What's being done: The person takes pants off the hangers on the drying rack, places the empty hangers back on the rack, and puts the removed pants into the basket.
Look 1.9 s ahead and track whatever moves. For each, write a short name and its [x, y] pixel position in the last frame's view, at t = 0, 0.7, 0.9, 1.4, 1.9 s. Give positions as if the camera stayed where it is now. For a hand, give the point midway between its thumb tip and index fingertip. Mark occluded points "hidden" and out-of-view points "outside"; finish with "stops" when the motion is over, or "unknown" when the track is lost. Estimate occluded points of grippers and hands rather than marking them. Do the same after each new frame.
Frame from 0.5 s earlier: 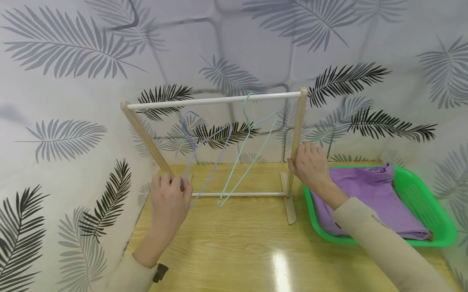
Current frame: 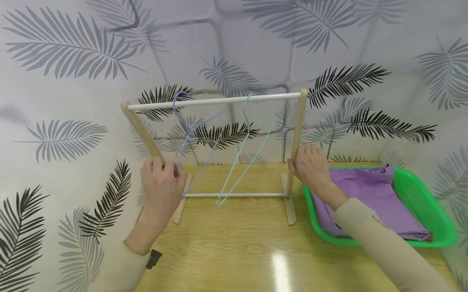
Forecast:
blue wire hanger: [192, 134] [193, 122] [192, 122] [191, 127] [191, 130]
left hand: [180, 169] [182, 154] [182, 153] [182, 156] [183, 160]

